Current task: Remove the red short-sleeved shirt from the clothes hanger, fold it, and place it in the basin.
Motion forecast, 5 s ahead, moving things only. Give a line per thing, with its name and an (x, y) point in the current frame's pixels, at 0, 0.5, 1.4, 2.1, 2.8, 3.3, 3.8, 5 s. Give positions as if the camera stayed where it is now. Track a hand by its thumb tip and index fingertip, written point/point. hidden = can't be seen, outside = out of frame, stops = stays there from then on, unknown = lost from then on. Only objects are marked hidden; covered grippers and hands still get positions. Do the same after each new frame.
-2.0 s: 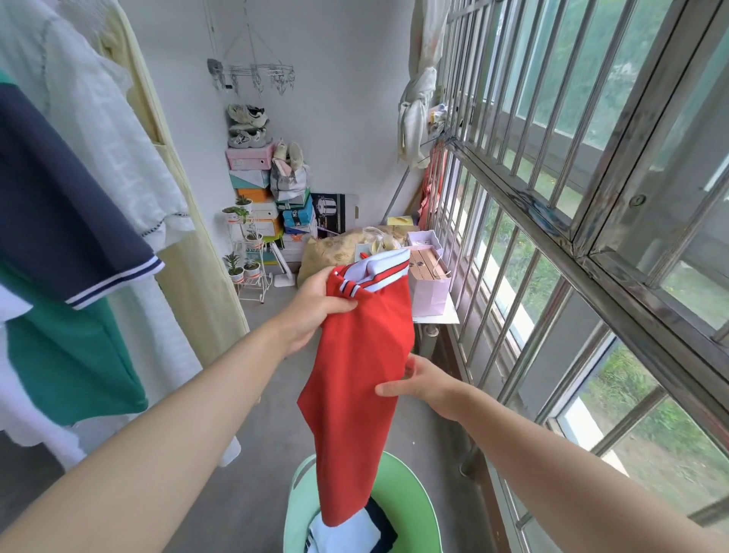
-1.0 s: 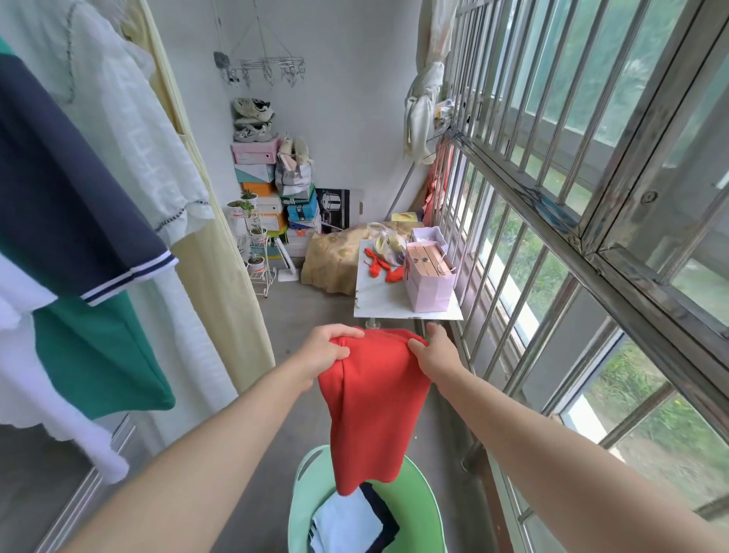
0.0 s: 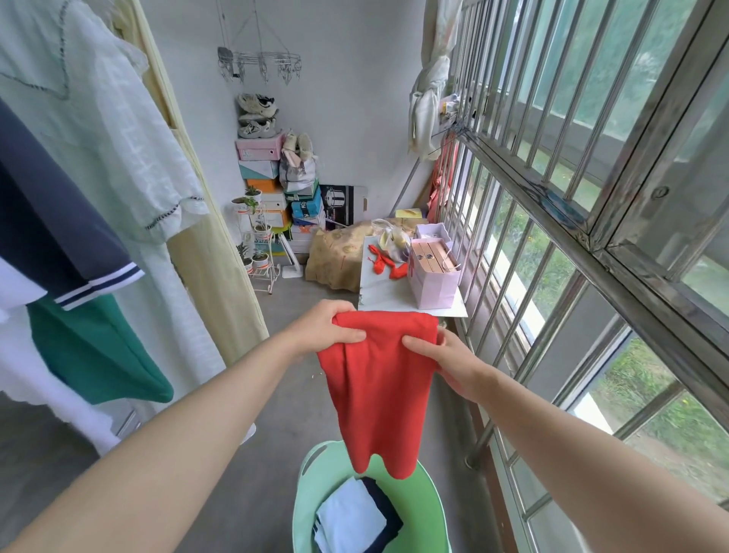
red short-sleeved shirt: (382, 388) (386, 395) (381, 392) (357, 394) (358, 451) (380, 457) (372, 482) (356, 518)
left hand: (366, 337)/(359, 330) (312, 298)/(357, 318) (343, 374)/(355, 343) (333, 378)/(359, 351) (341, 447)/(349, 413) (328, 448)/(350, 452) (333, 501)/(345, 487) (347, 531)/(329, 549)
right hand: (400, 346)/(395, 333) (398, 340)/(389, 344) (431, 357)/(414, 342) (389, 387)/(379, 349) (372, 427)/(377, 411) (418, 435)/(407, 429) (399, 473)/(392, 464) (368, 528)/(380, 516)

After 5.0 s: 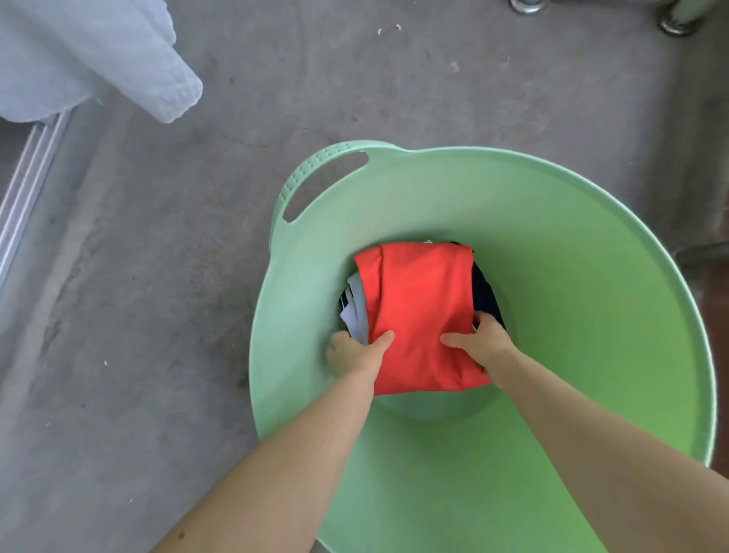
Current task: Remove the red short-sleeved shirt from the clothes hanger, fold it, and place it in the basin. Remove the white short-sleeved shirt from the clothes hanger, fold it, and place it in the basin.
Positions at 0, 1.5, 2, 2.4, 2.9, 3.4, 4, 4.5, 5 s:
red short-sleeved shirt: (419, 316) (406, 306) (407, 298) (414, 298) (419, 318) (419, 318) (419, 318) hidden hidden
left hand: (396, 330)/(360, 341) (366, 326)/(332, 303) (404, 344)/(375, 269) (400, 350)/(383, 269) (342, 335)/(370, 277) outside/(119, 222) unknown
right hand: (440, 338)/(467, 317) (458, 328)/(456, 275) (432, 313)/(418, 253) (444, 318)/(432, 253) (491, 336)/(466, 307) unknown

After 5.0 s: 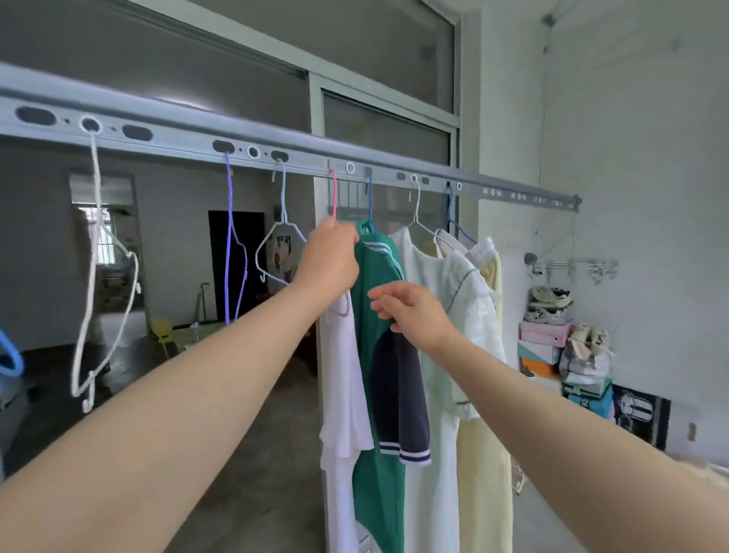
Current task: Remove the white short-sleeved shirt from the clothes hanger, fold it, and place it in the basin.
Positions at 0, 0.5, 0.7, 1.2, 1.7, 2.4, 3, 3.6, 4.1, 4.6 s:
white short-sleeved shirt: (344, 399) (342, 371) (334, 369) (311, 376) (269, 418) (312, 537) outside outside outside outside
pink clothes hanger: (335, 208) (336, 233) (331, 234) (319, 238) (351, 241) stops
left hand: (337, 250)/(353, 234) (345, 258)/(338, 259) (339, 259)/(321, 268) (301, 322)/(274, 315) (269, 309)/(267, 305) (277, 389)/(296, 393) (321, 462)/(333, 478) (404, 496)/(410, 508) (485, 495)/(471, 499) (504, 489)/(490, 498)
right hand: (385, 299)/(369, 294) (351, 254)/(345, 248) (336, 249)/(326, 260) (305, 241)/(301, 250) (348, 277)/(345, 277) (312, 519)/(315, 502) (539, 524)/(538, 541) outside outside outside

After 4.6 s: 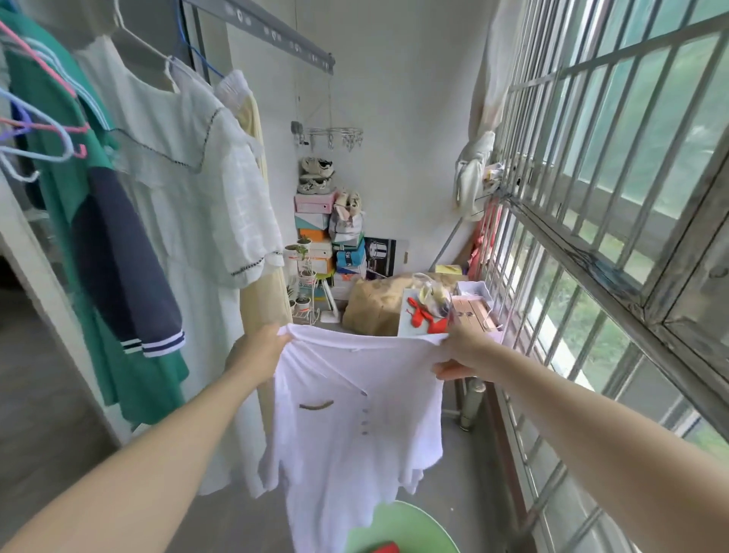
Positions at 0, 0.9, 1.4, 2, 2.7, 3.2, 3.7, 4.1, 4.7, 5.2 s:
white short-sleeved shirt: (353, 424) (385, 422) (387, 408) (410, 412) (404, 430) (414, 430) (404, 433) (402, 434) (404, 421) (408, 424)
left hand: (287, 332)/(276, 344) (303, 331)/(303, 339) (308, 319)/(307, 325) (340, 356)/(347, 340) (354, 351)/(346, 355) (358, 349)/(357, 351) (375, 354)/(375, 353) (395, 340)/(397, 342) (414, 341)/(403, 337) (406, 339)/(410, 326)
right hand: (437, 353)/(432, 351) (443, 342)/(441, 347) (456, 327)/(451, 332) (456, 321)/(454, 325) (475, 367)/(486, 378) (457, 356)/(472, 370) (445, 352)/(443, 369) (417, 340)/(415, 349) (409, 322)/(409, 333) (434, 339)/(421, 346)

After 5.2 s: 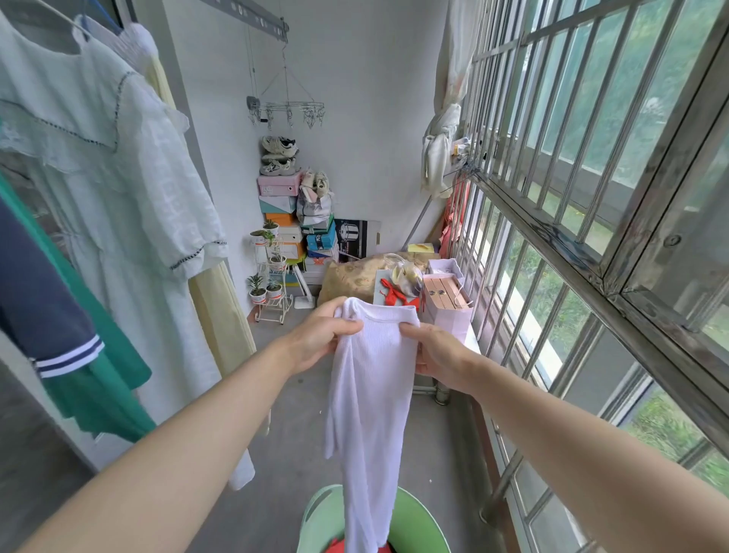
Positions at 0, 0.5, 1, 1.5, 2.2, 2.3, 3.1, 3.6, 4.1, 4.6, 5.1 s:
white short-sleeved shirt: (371, 416) (374, 419) (376, 393) (364, 437) (393, 411) (390, 408) (394, 442) (400, 437) (391, 413) (390, 459) (392, 450)
left hand: (366, 328)/(370, 314) (377, 328)/(368, 321) (370, 407)/(367, 363) (364, 364)/(372, 363) (360, 361)/(350, 334) (373, 370)/(370, 339) (384, 385)/(376, 370) (394, 361)/(388, 354) (347, 320)/(369, 340) (373, 404)/(385, 374) (352, 423)/(370, 395)
right hand: (396, 326)/(383, 334) (367, 367)/(368, 354) (364, 324)/(367, 319) (393, 389)/(388, 384) (408, 376)/(397, 334) (410, 375)/(407, 327) (411, 385)/(413, 372) (411, 427)/(404, 418) (415, 370)/(399, 378) (405, 397)/(420, 389) (430, 416)/(415, 405)

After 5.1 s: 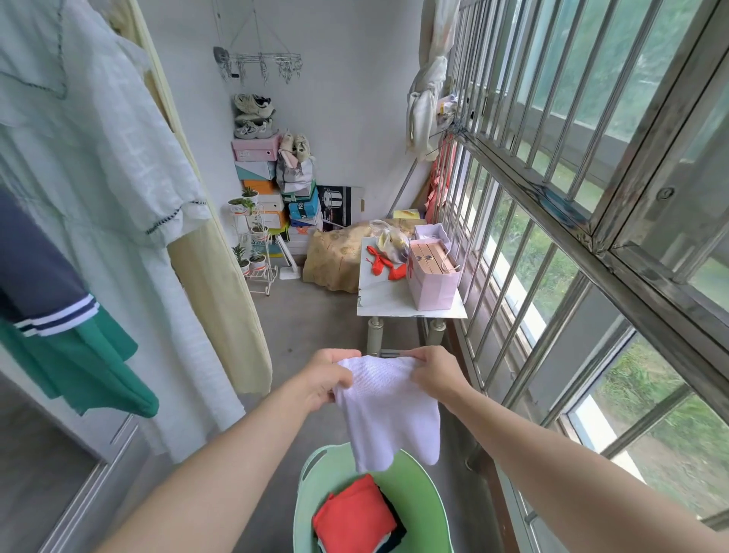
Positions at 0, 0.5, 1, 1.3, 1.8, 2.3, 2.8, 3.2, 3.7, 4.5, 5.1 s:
white short-sleeved shirt: (387, 410) (377, 425) (363, 451) (367, 456) (381, 420) (359, 442) (378, 442) (357, 497) (354, 508) (354, 514) (354, 514)
left hand: (346, 386)/(363, 359) (356, 406)/(361, 374) (332, 419)/(335, 408) (322, 429)/(324, 432) (356, 419)/(364, 441) (358, 444)/(359, 442) (361, 435)/(373, 428) (338, 503)/(343, 481) (339, 516)/(329, 505) (322, 526)/(328, 512) (315, 481)/(324, 477)
right hand: (424, 376)/(409, 366) (404, 398)/(389, 381) (392, 412)/(402, 414) (384, 410)/(395, 412) (387, 411)/(402, 417) (380, 457)/(374, 450) (414, 442)/(384, 447) (374, 497)/(375, 497) (372, 494)/(375, 490) (387, 498)/(373, 491) (368, 479)/(357, 480)

